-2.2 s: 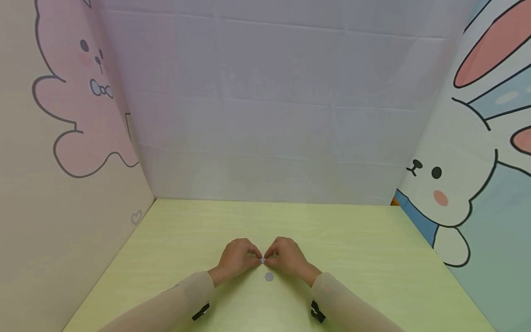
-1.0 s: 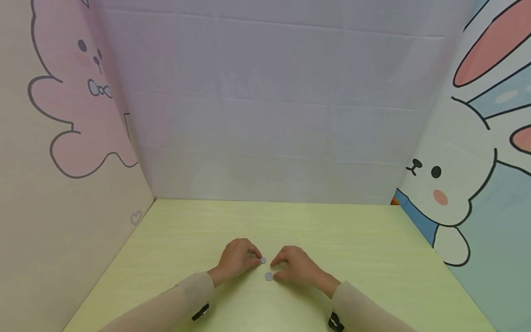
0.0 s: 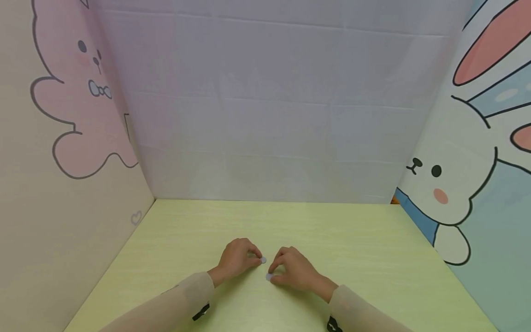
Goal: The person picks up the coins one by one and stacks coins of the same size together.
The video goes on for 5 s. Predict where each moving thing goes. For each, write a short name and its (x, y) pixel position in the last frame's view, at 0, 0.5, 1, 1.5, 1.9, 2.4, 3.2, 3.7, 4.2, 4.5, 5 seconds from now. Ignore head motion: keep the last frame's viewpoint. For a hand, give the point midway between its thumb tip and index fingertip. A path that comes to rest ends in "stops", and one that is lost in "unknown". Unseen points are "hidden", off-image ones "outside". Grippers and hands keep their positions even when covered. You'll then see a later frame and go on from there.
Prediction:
small silver coin: (270, 277) (281, 268) (293, 260) (302, 259) stops
left hand: (260, 261) (261, 261) (261, 261) (261, 261) (261, 261) (261, 261) (261, 261) (267, 257) (290, 260) (298, 259) (300, 261)
right hand: (268, 276) (281, 268) (293, 261) (301, 259) stops

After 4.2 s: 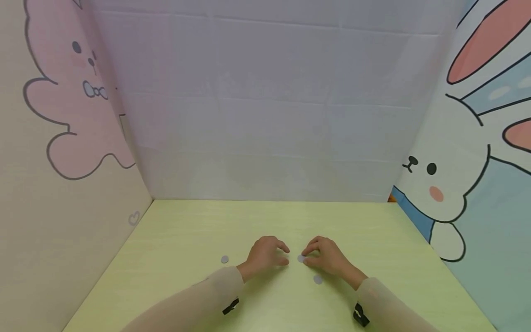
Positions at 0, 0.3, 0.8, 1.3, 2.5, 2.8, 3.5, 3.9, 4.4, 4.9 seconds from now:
small silver coin: (318, 279) (318, 279) (318, 279) (318, 279) (318, 279) (318, 279) (316, 279) (316, 279) (314, 269) (306, 259)
left hand: (288, 259) (295, 258) stops
right hand: (302, 259) (302, 259) (302, 259) (301, 260) (313, 268) (316, 276) (316, 279) (315, 280) (312, 270) (307, 261)

